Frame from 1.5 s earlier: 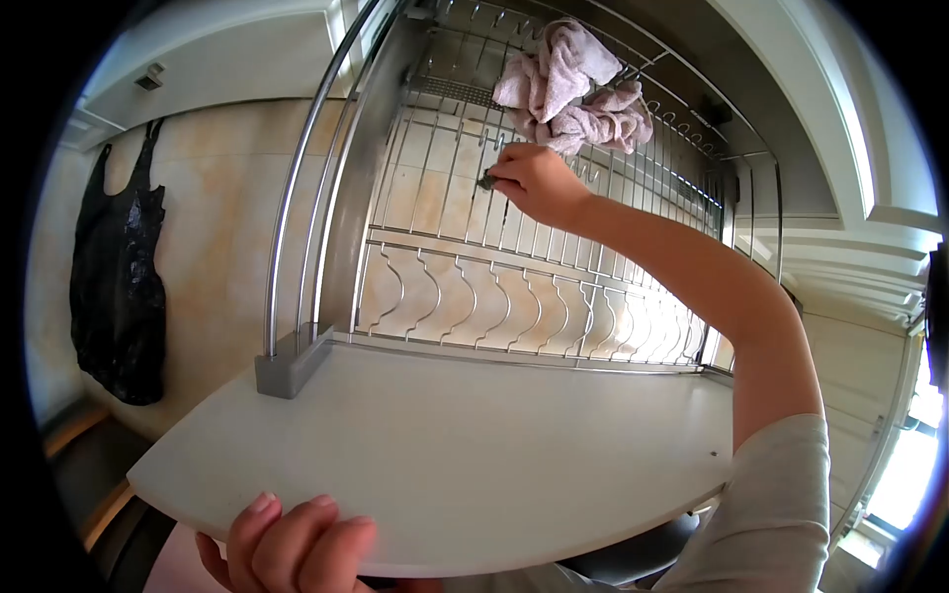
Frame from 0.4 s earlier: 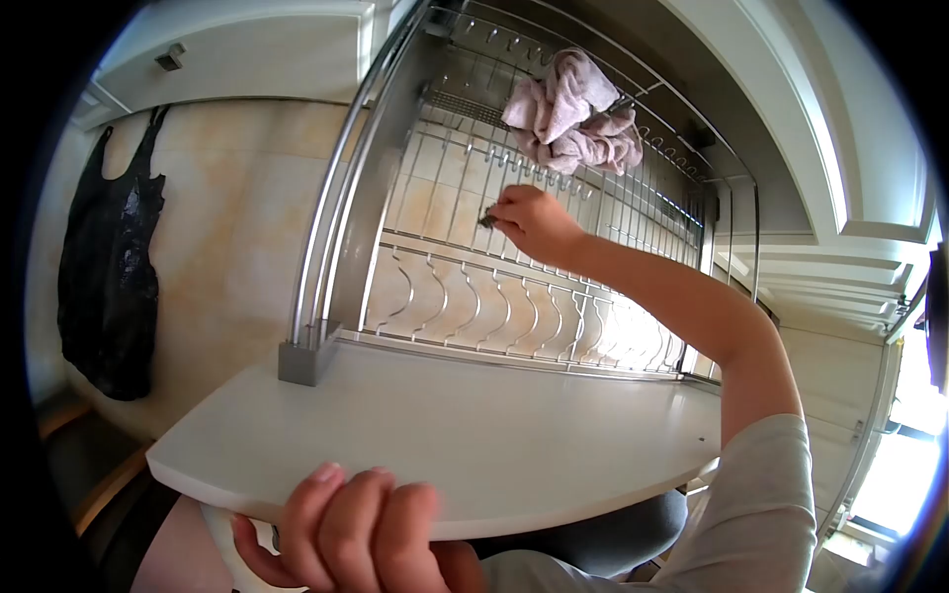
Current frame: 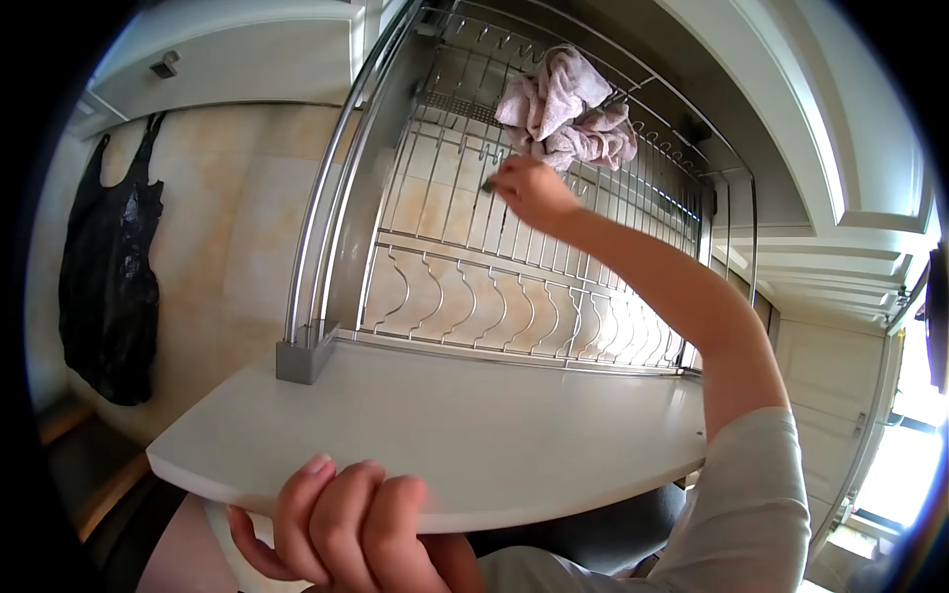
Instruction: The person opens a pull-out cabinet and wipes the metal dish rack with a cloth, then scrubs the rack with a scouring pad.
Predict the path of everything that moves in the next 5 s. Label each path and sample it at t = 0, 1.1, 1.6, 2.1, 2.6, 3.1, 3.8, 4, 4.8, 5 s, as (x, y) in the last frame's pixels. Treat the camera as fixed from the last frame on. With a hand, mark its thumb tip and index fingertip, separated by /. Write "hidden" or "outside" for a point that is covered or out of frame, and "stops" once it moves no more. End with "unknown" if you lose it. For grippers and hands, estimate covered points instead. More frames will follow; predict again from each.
steel wool scouring pad: (489, 185) (486, 203) (482, 231) (483, 224) (490, 197) (492, 197) (490, 198) (487, 208) (539, 214) (529, 184)
left hand: (427, 522)/(401, 484) outside (519, 517)/(529, 485) (509, 509)/(521, 484) (562, 533)/(521, 484) (645, 488)/(699, 438) (585, 535)/(626, 484) (560, 571)/(596, 527) (520, 222)/(540, 204) (522, 198)/(534, 179)
right hand: (495, 197)/(491, 190) (494, 211)/(487, 205) (491, 234)/(487, 227) (491, 227)/(487, 224) (500, 210)/(498, 211) (502, 215)/(502, 214) (499, 208)/(499, 207) (498, 219)/(498, 218) (756, 402)/(752, 350) (749, 407)/(741, 351)

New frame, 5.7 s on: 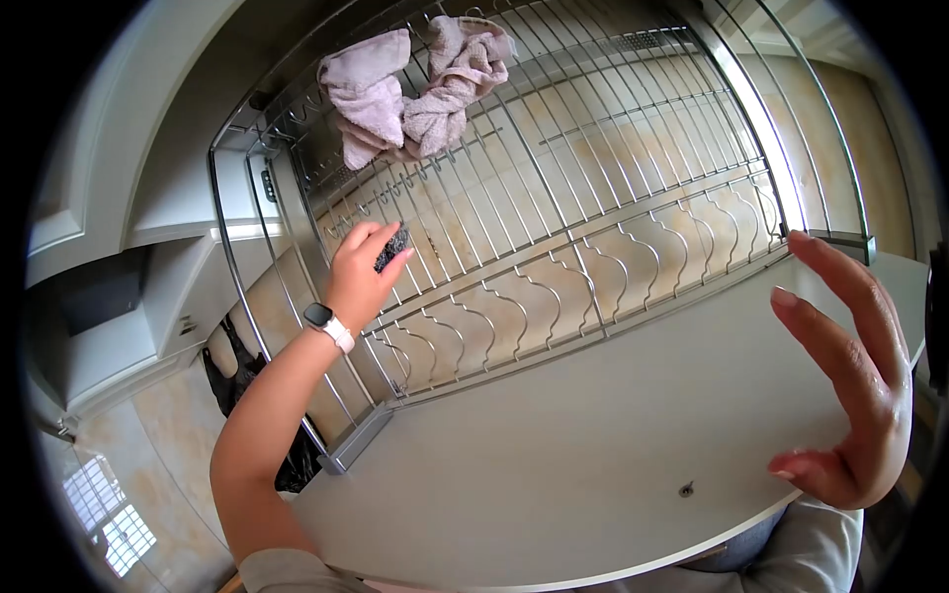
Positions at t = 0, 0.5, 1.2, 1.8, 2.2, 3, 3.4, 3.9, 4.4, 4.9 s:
steel wool scouring pad: (393, 248) (386, 216) (397, 229) (344, 242) (403, 278) (405, 289) (411, 306) (403, 283) stops
left hand: (398, 249)/(395, 224) (406, 226)/(396, 221) (418, 236)/(405, 257) (371, 246)/(359, 234) (410, 276)/(402, 259) (404, 257)/(397, 276) (406, 263)/(396, 282) (402, 245)/(393, 264) (401, 251)/(391, 272) (405, 257)/(391, 276)
right hand: (762, 482)/(787, 298) (761, 471)/(780, 292) (772, 454)/(793, 289) (771, 458)/(796, 290) unknown

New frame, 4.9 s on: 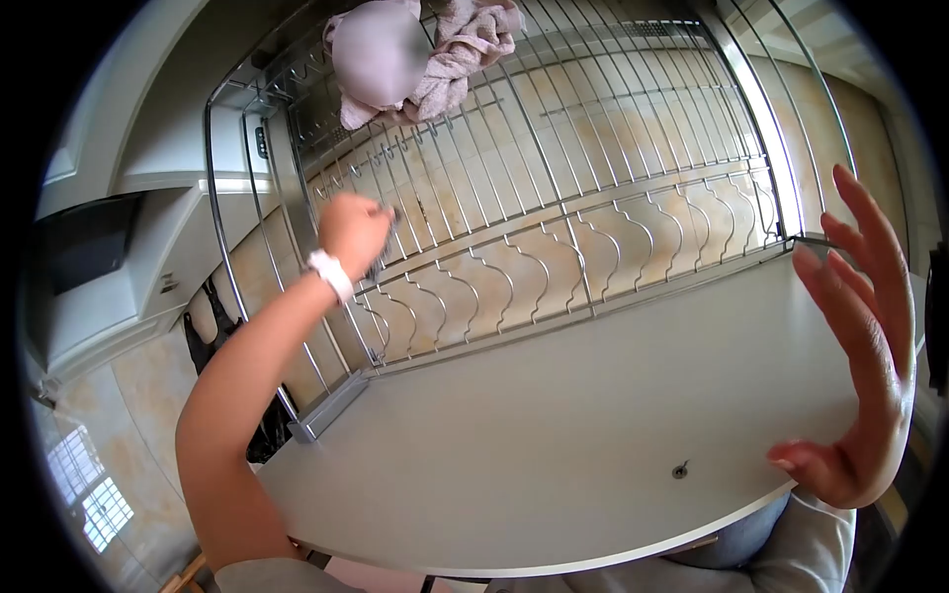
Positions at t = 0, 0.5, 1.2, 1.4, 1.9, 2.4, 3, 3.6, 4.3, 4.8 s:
steel wool scouring pad: (384, 242) (396, 270) (393, 216) (402, 249) (404, 272) (391, 271) (256, 366) (387, 201) (398, 216) (395, 181)
left hand: (393, 219)/(377, 238) (398, 236)/(382, 250) (392, 177)/(373, 200) (401, 202)/(386, 223) (413, 224)/(402, 240) (403, 232)/(385, 240) (254, 377)/(238, 331) (284, 312)/(264, 285) (292, 316)/(274, 295) (293, 314)/(272, 295)
right hand: (771, 447)/(796, 266) (772, 446)/(807, 255) (778, 445)/(817, 249) (773, 445)/(813, 252) (778, 448)/(827, 257) (788, 420)/(833, 235) (472, 342)/(429, 247) (384, 193)/(384, 173) (400, 211)/(391, 208) (399, 188)/(392, 179)

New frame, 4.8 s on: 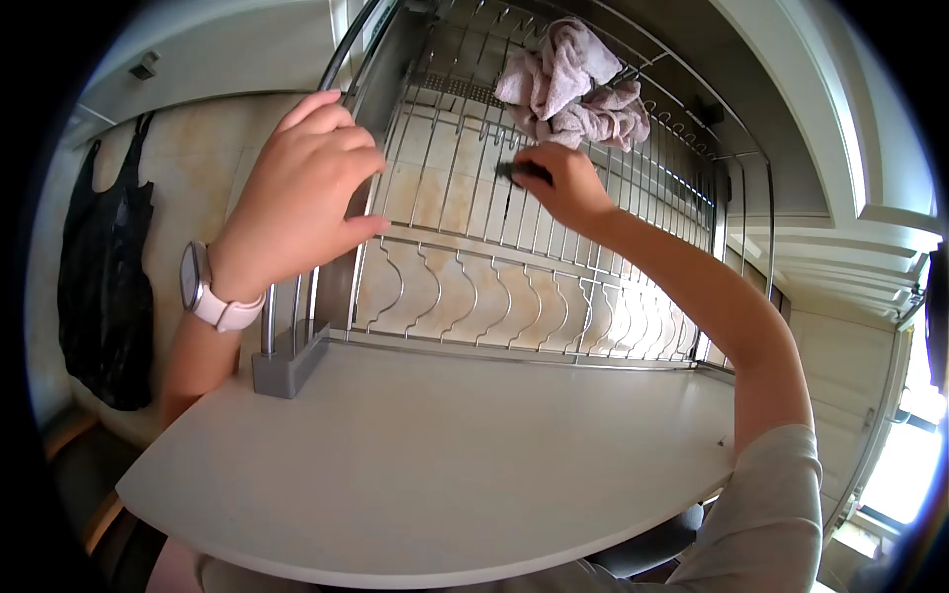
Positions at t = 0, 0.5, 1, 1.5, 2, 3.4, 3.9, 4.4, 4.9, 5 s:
steel wool scouring pad: (519, 172) (517, 191) (512, 176) (504, 208) (502, 207) (505, 228) (507, 195) (507, 209) (509, 212) (509, 196)
left hand: (372, 211)/(372, 169) (380, 211)/(375, 172) (379, 214)/(372, 173) (370, 221)/(366, 176) (375, 226)/(367, 184) stops
right hand: (519, 181)/(517, 168) (523, 196)/(509, 185) (514, 186)/(507, 182) (507, 209)/(502, 202) (509, 212)/(503, 203) (511, 226)/(500, 216) (511, 204)/(502, 197) (510, 216)/(501, 209) (506, 213)/(502, 202) (506, 204)/(503, 191)

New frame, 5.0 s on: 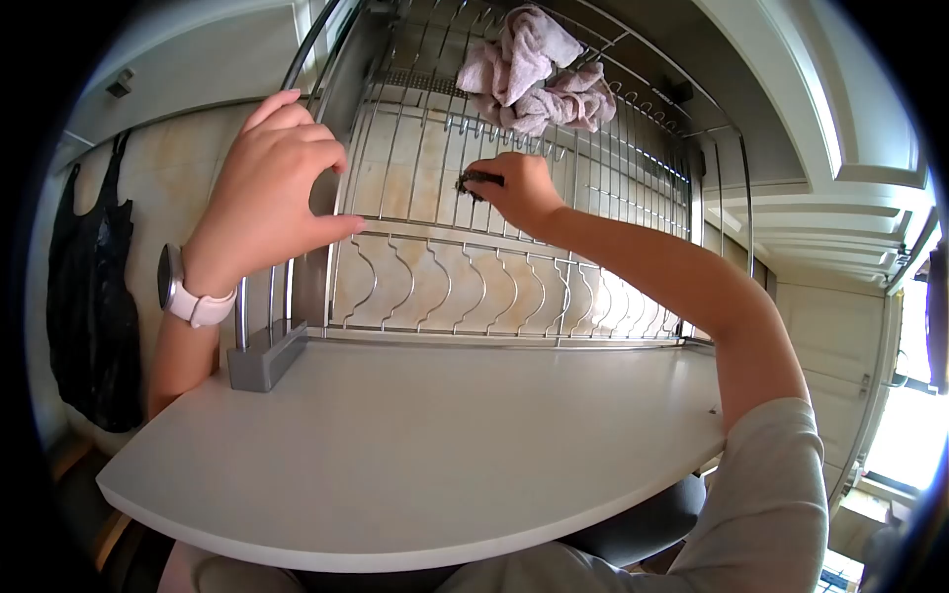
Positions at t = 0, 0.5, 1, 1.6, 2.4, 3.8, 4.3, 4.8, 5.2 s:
steel wool scouring pad: (476, 181) (479, 175) (468, 191) (469, 193) (470, 171) (466, 208) (474, 150) (469, 189) (473, 161)

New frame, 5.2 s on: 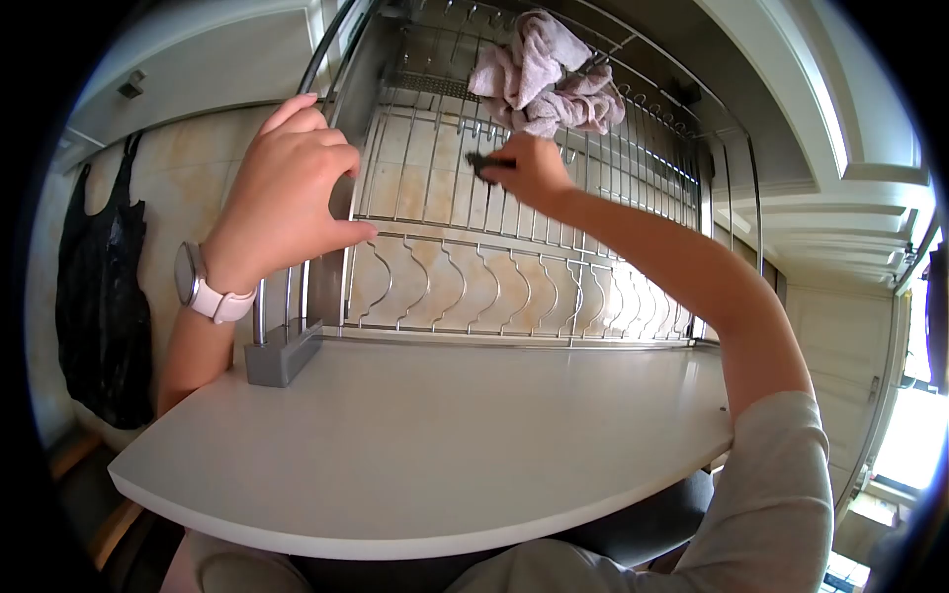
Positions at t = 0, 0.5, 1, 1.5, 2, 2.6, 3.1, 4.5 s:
steel wool scouring pad: (486, 163) (479, 207) (485, 160) (527, 156) (547, 189) (499, 173) (501, 164) (487, 223)
right hand: (484, 183)/(488, 177) (484, 205)/(483, 192) (483, 172)/(482, 165) (512, 151)/(516, 144) (534, 171)/(522, 177) (494, 186)/(494, 160) (491, 179)/(497, 162) (486, 211)/(478, 202)

